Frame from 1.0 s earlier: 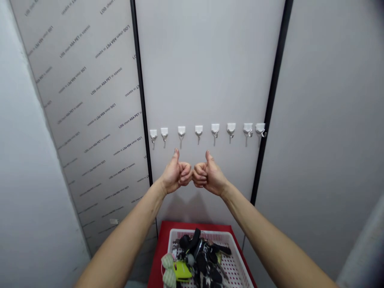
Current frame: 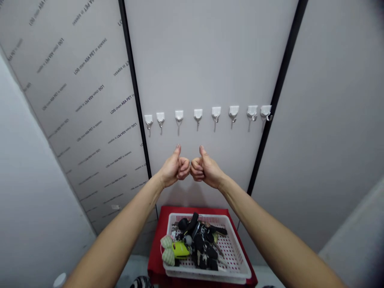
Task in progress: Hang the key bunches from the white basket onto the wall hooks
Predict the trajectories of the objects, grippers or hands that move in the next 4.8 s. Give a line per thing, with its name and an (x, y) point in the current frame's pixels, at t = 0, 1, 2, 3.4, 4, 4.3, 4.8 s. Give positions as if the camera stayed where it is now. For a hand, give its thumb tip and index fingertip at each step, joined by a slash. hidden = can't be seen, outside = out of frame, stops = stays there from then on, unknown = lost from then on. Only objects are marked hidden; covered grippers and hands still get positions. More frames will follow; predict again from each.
key bunch with green charm and neon tag: (176, 249) (179, 247) (171, 252) (156, 200) (143, 186) (135, 185) (144, 163)
left hand: (180, 146)/(181, 170) (177, 245)/(178, 235) (167, 234)/(163, 228) (155, 174)/(157, 168) (143, 154)/(144, 155) (138, 145)/(139, 145) (138, 129)/(139, 131)
right hand: (200, 147)/(202, 169) (193, 237)/(192, 234) (194, 237)/(189, 231) (156, 163)/(156, 159) (140, 154)/(141, 148) (137, 139)/(143, 134) (149, 123)/(149, 124)

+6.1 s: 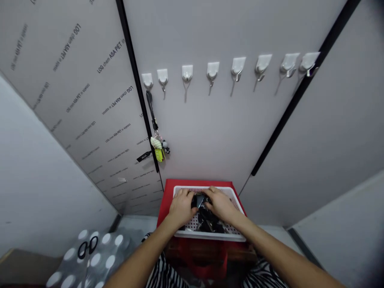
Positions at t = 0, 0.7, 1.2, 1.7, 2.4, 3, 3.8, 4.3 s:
black key fob with leather strap: (203, 202) (197, 204) (186, 216) (190, 190) (169, 159) (162, 121) (168, 127) (168, 127)
left hand: (195, 209)/(195, 195) (201, 209)/(201, 199) (199, 201)/(198, 203) (190, 178)/(193, 180) (169, 141)/(172, 138) (156, 96)/(161, 98) (192, 203)/(197, 197) (199, 208)/(203, 207)
right hand: (207, 203)/(201, 193) (199, 200)/(196, 200) (206, 188)/(202, 190) (197, 196)/(184, 189) (173, 129)/(172, 120) (160, 81)/(159, 79) (215, 216)/(207, 203) (214, 209)/(212, 209)

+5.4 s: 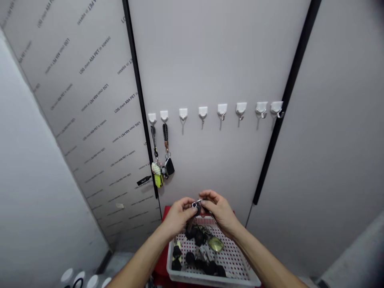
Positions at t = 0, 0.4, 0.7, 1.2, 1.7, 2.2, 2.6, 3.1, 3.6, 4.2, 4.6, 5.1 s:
key bunch with silver clip: (197, 208) (195, 206) (191, 205) (189, 204) (185, 206) (181, 190) (179, 184) (177, 178) (182, 135) (184, 144) stops
key bunch with gold oval pendant: (213, 243) (213, 243) (213, 243) (213, 243) (213, 243) (213, 243) (213, 243) (213, 243) (213, 243) (213, 243) (210, 245) (216, 228)
left hand: (200, 209)/(199, 206) (195, 203)/(196, 202) (189, 200)/(191, 198) (193, 207)/(195, 202) (190, 202)/(194, 204) (182, 191)/(183, 184) (171, 183)/(173, 177) (176, 158)/(176, 153) (179, 134)/(181, 126) (194, 221)/(197, 212) (193, 240)/(198, 228) (194, 238)/(198, 232)
right hand: (200, 202)/(200, 197) (199, 200)/(196, 202) (195, 200)/(193, 201) (191, 196)/(191, 199) (186, 197)/(187, 200) (182, 183)/(183, 186) (182, 177)/(182, 180) (176, 165)/(177, 169) (181, 125)/(181, 129) (203, 218)/(198, 216) (211, 240)/(203, 227) (216, 222)/(213, 222)

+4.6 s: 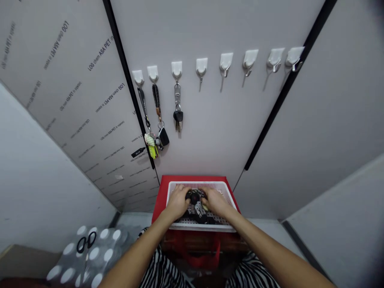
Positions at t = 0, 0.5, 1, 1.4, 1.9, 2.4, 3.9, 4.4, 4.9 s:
key bunch with gold oval pendant: (204, 203) (210, 190) (201, 185) (202, 161) (208, 94) (200, 103) stops
bunch of black-headed keys: hidden (192, 203) (187, 197) (187, 197) (187, 197) (187, 197) (189, 198) (194, 190) (192, 191)
left hand: (188, 201)/(193, 191) (189, 199)/(193, 194) (199, 178)/(204, 178) (199, 153)/(201, 151) (199, 86)/(200, 76) (196, 121)/(199, 111) (192, 191)/(190, 186) (191, 189)/(190, 185) (193, 198)/(193, 189)
right hand: (204, 199)/(197, 190) (210, 185)/(207, 185) (201, 177)/(199, 176) (204, 144)/(201, 147) (208, 69)/(207, 70) (212, 94)/(208, 87) (192, 201)/(185, 193) (195, 192)/(196, 194) (197, 189)/(194, 190)

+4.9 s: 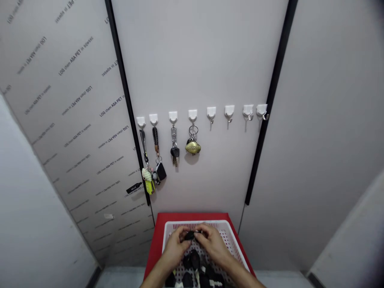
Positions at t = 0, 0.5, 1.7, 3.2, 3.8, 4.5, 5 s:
bunch of black-headed keys: (190, 236) (197, 230) (214, 133) (211, 136) stops
bunch of black and silver keys: hidden hidden hidden (212, 266) (216, 246) (203, 228) (201, 239)
bunch of dark-headed keys: (192, 261) (192, 261) (192, 261) (192, 255) (192, 248) hidden hidden
left hand: (192, 245)/(192, 232) (192, 234)/(193, 228) (213, 144)/(211, 137) (187, 246)/(192, 240) (189, 242)/(193, 242) (203, 242)/(205, 230) (202, 239)/(205, 234)
right hand: (196, 234)/(193, 234) (198, 220)/(197, 228) (218, 122)/(218, 125) (207, 257)/(202, 249) (213, 228)/(207, 229) (203, 214)/(201, 214) (203, 228)/(197, 224)

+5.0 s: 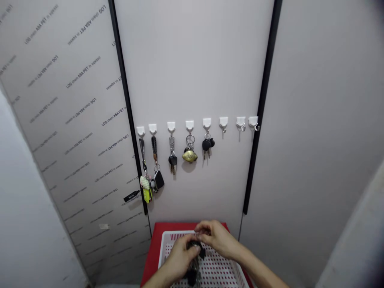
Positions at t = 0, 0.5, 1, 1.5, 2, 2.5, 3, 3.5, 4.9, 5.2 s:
bunch of black and silver keys: (197, 249) (192, 246) (197, 249) (196, 246) (193, 250) (193, 231) (201, 193) (226, 138) (224, 142) (224, 142)
bunch of dark-headed keys: hidden hidden hidden hidden hidden (190, 252) (190, 252) (190, 252) (196, 259) (205, 253)
left hand: (199, 250)/(201, 244) (197, 242)/(195, 237) (200, 249)/(200, 240) (198, 251)/(196, 238) (194, 256)/(194, 244) (195, 227)/(192, 232) (203, 182)/(203, 186) (221, 145)/(224, 138) (194, 271)/(197, 266) (208, 258)/(210, 252)
right hand: (199, 238)/(194, 234) (197, 248)/(189, 244) (203, 244)/(191, 245) (201, 245)/(195, 244) (203, 250)/(196, 250) (198, 233)/(194, 231) (206, 184)/(206, 188) (229, 130)/(229, 134) (201, 262)/(197, 264) (202, 245)/(203, 252)

